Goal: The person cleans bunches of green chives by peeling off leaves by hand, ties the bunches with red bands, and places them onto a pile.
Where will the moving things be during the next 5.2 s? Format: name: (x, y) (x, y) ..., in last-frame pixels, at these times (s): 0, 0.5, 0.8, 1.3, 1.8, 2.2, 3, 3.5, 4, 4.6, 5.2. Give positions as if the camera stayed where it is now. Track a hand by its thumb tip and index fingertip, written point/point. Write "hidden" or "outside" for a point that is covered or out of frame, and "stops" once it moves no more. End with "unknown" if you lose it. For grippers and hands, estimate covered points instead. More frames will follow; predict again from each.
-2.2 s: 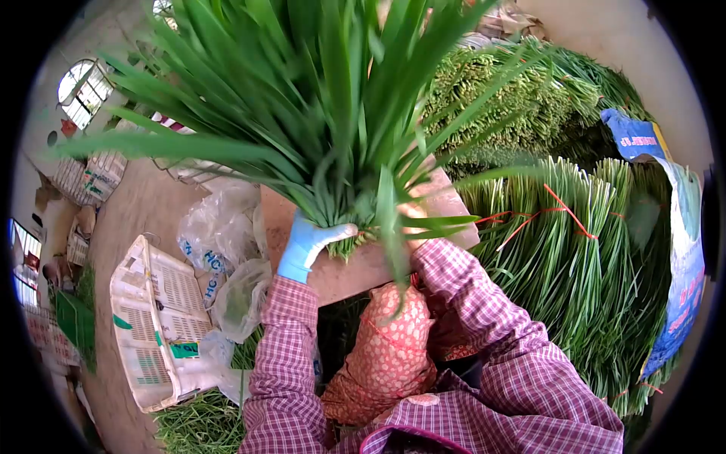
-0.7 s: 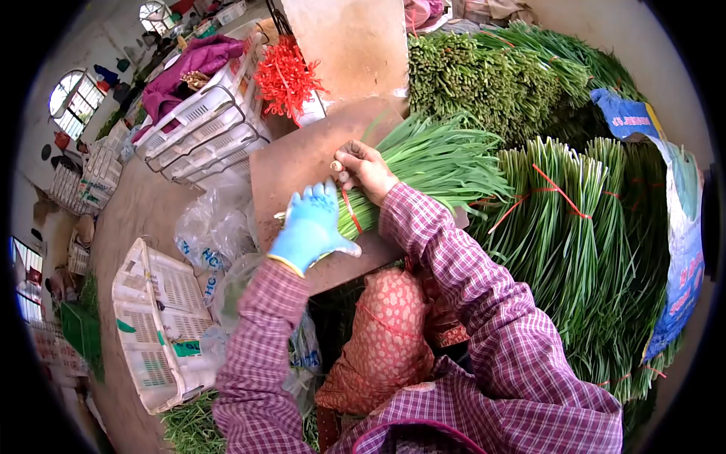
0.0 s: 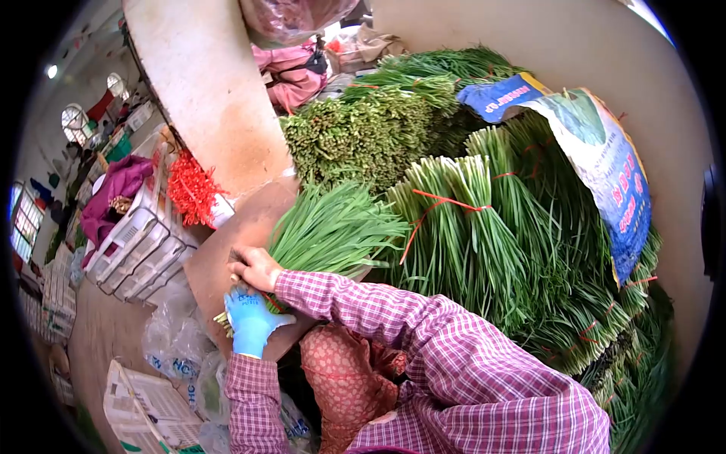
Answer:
chive bunch tied with red band: (312, 244) (315, 242) (313, 248) (328, 247) (315, 252) (309, 252) (304, 252) (310, 251) (306, 262) (229, 267) (139, 377)
left hand: (285, 319)/(251, 279) (275, 301)/(252, 281) (282, 309)/(251, 265) (278, 296)/(269, 283) (273, 300)/(258, 264) (287, 306)/(260, 268) (288, 307)/(257, 268) (281, 318)/(239, 270) (269, 337)/(229, 283) (228, 306)/(232, 296) (154, 394)/(158, 363)
right hand: (232, 265)/(233, 263) (268, 294)/(272, 290) (291, 312)/(295, 311) (274, 291)/(268, 296) (284, 303)/(283, 315) (303, 331)/(304, 323) (302, 263)/(311, 255) (259, 283)/(266, 272) (300, 415)/(299, 402) (297, 350)/(289, 341) (263, 418)/(265, 407)

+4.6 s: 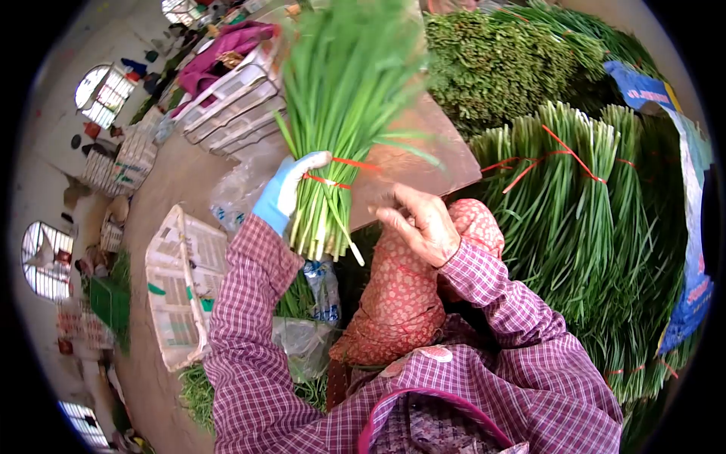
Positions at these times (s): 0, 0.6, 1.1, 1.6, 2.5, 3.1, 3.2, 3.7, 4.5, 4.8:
chive bunch tied with red band: (338, 119) (192, 204) (188, 215) (182, 225) (167, 264) (165, 264) (165, 264) (164, 246) (183, 234) (183, 236)
left hand: (322, 158)/(329, 153) (201, 227)/(221, 199) (191, 244)/(215, 209) (186, 264)/(205, 227) (167, 289)/(177, 247) (170, 293)/(179, 247) (171, 293)/(180, 247) (186, 287)/(212, 236) (205, 277)/(234, 230) (206, 279)/(234, 229)
right hand: (379, 221)/(374, 209) (307, 279)/(316, 267) (278, 281)/(292, 263) (271, 292)/(283, 279) (302, 316)/(310, 300) (301, 265)/(317, 254) (312, 263)/(325, 254) (229, 275)/(230, 265) (244, 266)/(242, 254) (244, 261)/(240, 246)

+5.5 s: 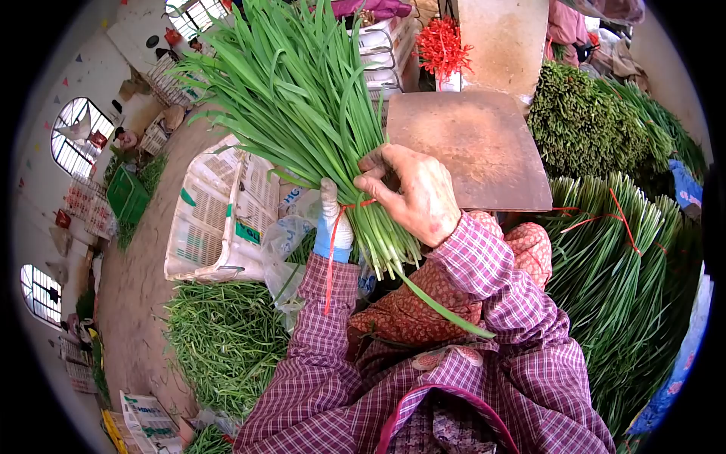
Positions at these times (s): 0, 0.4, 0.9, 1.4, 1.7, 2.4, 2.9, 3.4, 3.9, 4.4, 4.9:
chive bunch tied with red band: (323, 134) (339, 142) (375, 157) (378, 153) (384, 138) (395, 144) (502, 148) (693, 258) (671, 254) (671, 265) (671, 265)
left hand: (323, 181)/(359, 159) (331, 185)/(361, 169) (361, 204)/(369, 203) (343, 180)/(383, 168) (355, 181)/(383, 167) (384, 208)/(387, 193) (418, 127)/(453, 136) (649, 197)/(640, 250) (521, 158)/(529, 181) (471, 225)/(467, 196) (458, 231)/(447, 213)
right hand: (365, 181)/(375, 168) (376, 173)/(386, 165) (420, 106)/(425, 108) (402, 179)/(412, 174) (377, 177)/(392, 167) (429, 77)/(444, 79) (511, 211)/(513, 172) unknown

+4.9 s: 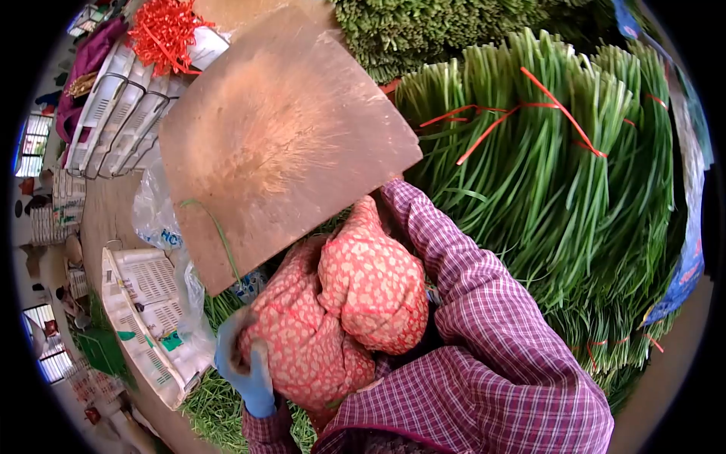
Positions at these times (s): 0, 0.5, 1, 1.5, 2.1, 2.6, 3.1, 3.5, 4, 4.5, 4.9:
loose red band: hidden hidden (416, 204) (240, 122) (244, 176) stops
clear plastic bag of chives: (221, 301) (221, 301) (221, 301) (224, 323) (223, 308) (202, 308) (175, 319) (148, 334) (136, 336) (141, 331) (185, 328)
untied bunch of chives: hidden hidden hidden hidden hidden hidden hidden hidden (230, 261) (228, 273) (214, 325)
left hand: (260, 340)/(239, 314) (257, 344)/(237, 320) (215, 367)/(204, 346) (206, 372)/(213, 356) (140, 311)/(146, 295) (173, 302)/(176, 291) (246, 272)/(248, 263) (208, 265)/(196, 262) (245, 248)/(212, 253) (230, 268)/(213, 261) (217, 331)/(209, 320)
right hand: (368, 170)/(370, 168) (367, 165)/(370, 165) (436, 192)/(435, 188) (201, 97)/(215, 82) (176, 344)/(194, 314) (85, 239)/(94, 219) (63, 253)/(65, 243) (65, 300)/(68, 287) (62, 301)/(62, 278) (65, 263)/(68, 257) (161, 323)/(164, 296)

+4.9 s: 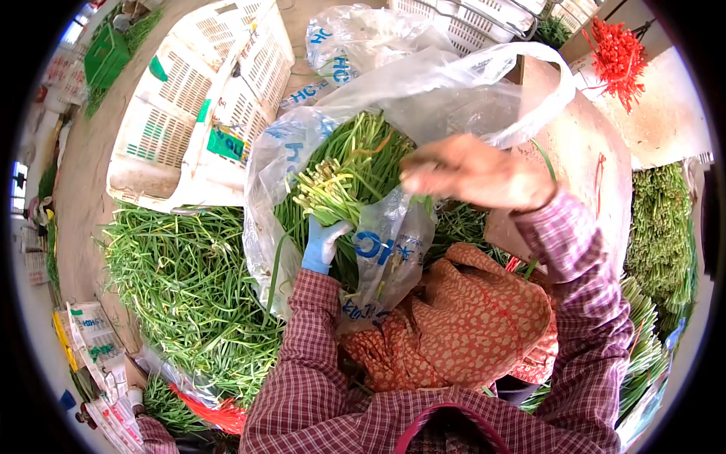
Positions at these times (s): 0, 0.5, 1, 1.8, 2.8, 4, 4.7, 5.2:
untied bunch of chives: (346, 210) (339, 223) (373, 211) (391, 198) (391, 206) (405, 213) (394, 214) (390, 205)
left hand: (348, 221)/(340, 197) (345, 235)/(335, 209) (386, 234)/(362, 192) (363, 146)/(351, 128) (412, 181)/(402, 154) (387, 147)/(385, 133) (377, 161)/(373, 148) (394, 186)/(384, 171)
right hand: (418, 176)/(416, 146) (345, 168)/(351, 156) (360, 198)/(373, 162) (413, 145)/(425, 129) (401, 156)/(408, 137) (436, 186)/(442, 168) (409, 166)/(414, 152) (375, 186)/(384, 154)

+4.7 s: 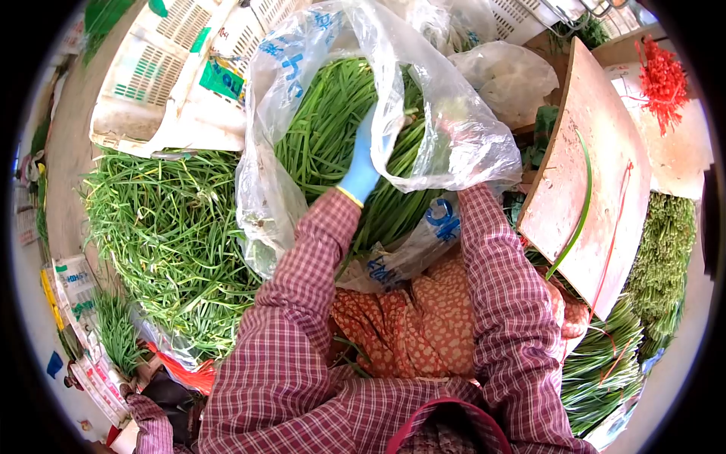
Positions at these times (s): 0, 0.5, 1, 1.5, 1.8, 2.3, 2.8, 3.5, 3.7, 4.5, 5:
clear plastic bag of chives: (363, 142) (363, 142) (358, 160) (363, 232) stops
untied bunch of chives: (408, 176) (409, 166) (406, 184) (419, 189) (403, 212) (487, 291) (577, 420) outside (496, 442) (488, 349) (419, 355)
left hand: (401, 115)/(397, 99) (416, 145)/(406, 126) (376, 125)/(377, 105) (345, 198)/(357, 176) (348, 199)/(363, 174) (351, 190)/(364, 169) (352, 212)/(363, 172) unknown
right hand: (434, 126)/(439, 112) (397, 142)/(410, 107) (435, 134)/(442, 121) (480, 128)/(486, 110) (414, 164)/(421, 150) (590, 245)/(575, 188) unknown

